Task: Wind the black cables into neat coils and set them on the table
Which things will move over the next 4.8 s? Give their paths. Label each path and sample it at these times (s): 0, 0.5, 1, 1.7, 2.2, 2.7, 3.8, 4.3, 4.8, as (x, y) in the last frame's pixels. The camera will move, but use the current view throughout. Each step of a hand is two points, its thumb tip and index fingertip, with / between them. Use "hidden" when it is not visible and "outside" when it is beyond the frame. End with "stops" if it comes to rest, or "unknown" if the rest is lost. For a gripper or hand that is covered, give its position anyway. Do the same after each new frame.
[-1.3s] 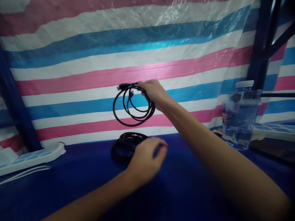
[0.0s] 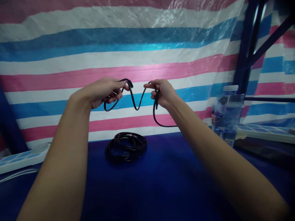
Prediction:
black HDMI cable: (137, 101) (138, 102) (131, 101) (116, 93) (121, 78) (126, 99) (132, 79) (140, 94) (144, 94)
left hand: (131, 84)/(128, 91) (132, 88)/(134, 90) (132, 84)/(131, 81) (115, 73)/(113, 71) (133, 68)/(134, 67) unknown
right hand: (151, 82)/(152, 83) (137, 90)/(137, 87) (130, 104)/(135, 108) (138, 102)/(144, 110) (155, 80)/(150, 88) (133, 98)/(129, 93) (149, 75)/(146, 75) (144, 95)/(139, 87) (146, 88)/(146, 82)

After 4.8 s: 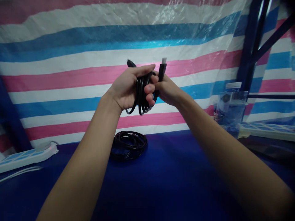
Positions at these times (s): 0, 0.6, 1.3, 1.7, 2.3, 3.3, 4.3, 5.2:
black HDMI cable: (144, 92) (145, 93) (162, 68) (154, 73) (142, 89) (143, 71) (143, 73) (133, 82)
left hand: (153, 67)/(156, 78) (147, 75)/(147, 88) (106, 49)/(127, 57) (135, 65)/(141, 75) (137, 71)/(137, 74) (121, 49)/(141, 62) (139, 48)/(148, 57) (151, 74)/(149, 81)

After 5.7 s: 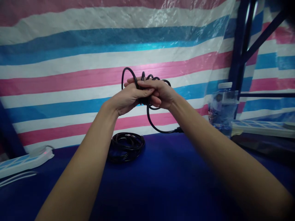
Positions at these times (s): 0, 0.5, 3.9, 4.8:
black HDMI cable: (148, 95) (157, 94) (134, 104) (156, 128)
left hand: (157, 89)/(158, 98) (144, 92)/(144, 91) (130, 97)/(135, 97) (154, 128)/(156, 118)
right hand: (139, 82)/(131, 89) (146, 75)/(145, 80) (136, 82)/(129, 89) (161, 123)/(148, 117)

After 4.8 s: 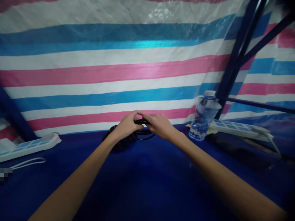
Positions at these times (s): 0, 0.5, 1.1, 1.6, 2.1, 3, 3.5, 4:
black HDMI cable: (144, 128) (142, 147) (145, 159) (142, 179) (143, 161) (141, 160) (155, 134) (156, 136)
left hand: (142, 128)/(145, 120) (144, 145)/(141, 147) (147, 167)/(140, 165) (149, 164)/(147, 166) (142, 153)/(135, 159) (137, 144)/(128, 156) (149, 133)/(148, 129) (150, 131)/(150, 124)
right hand: (148, 125)/(139, 118) (142, 148)/(145, 151) (151, 157)/(150, 158) (142, 154)/(140, 149) (144, 145)/(146, 152) (142, 147)/(151, 156) (154, 125)/(156, 128) (158, 128)/(154, 127)

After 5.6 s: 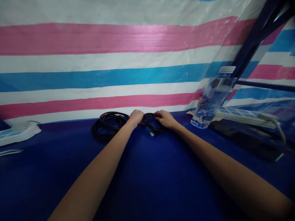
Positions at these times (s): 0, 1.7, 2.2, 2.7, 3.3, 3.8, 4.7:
black HDMI cable: (113, 120) (113, 120) (113, 120) (113, 120) (111, 122) (113, 111) (116, 78)
left hand: (146, 111)/(144, 112) (146, 117)/(149, 113) (149, 117)/(146, 117) (148, 112)/(145, 110) (120, 138)/(121, 128) unknown
right hand: (156, 118)/(153, 116) (164, 121)/(159, 112) (162, 119)/(158, 114) (164, 115)/(168, 118) (157, 100)/(156, 101) (155, 93)/(153, 97) (138, 63)/(137, 67)

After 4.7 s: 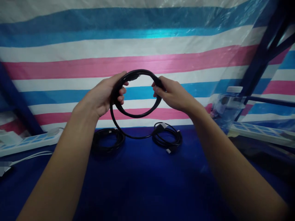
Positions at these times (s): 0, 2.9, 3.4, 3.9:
black HDMI cable: (136, 98) (141, 91) (134, 116) (118, 115)
left hand: (128, 73)/(128, 82) (37, 74)/(38, 82) unknown

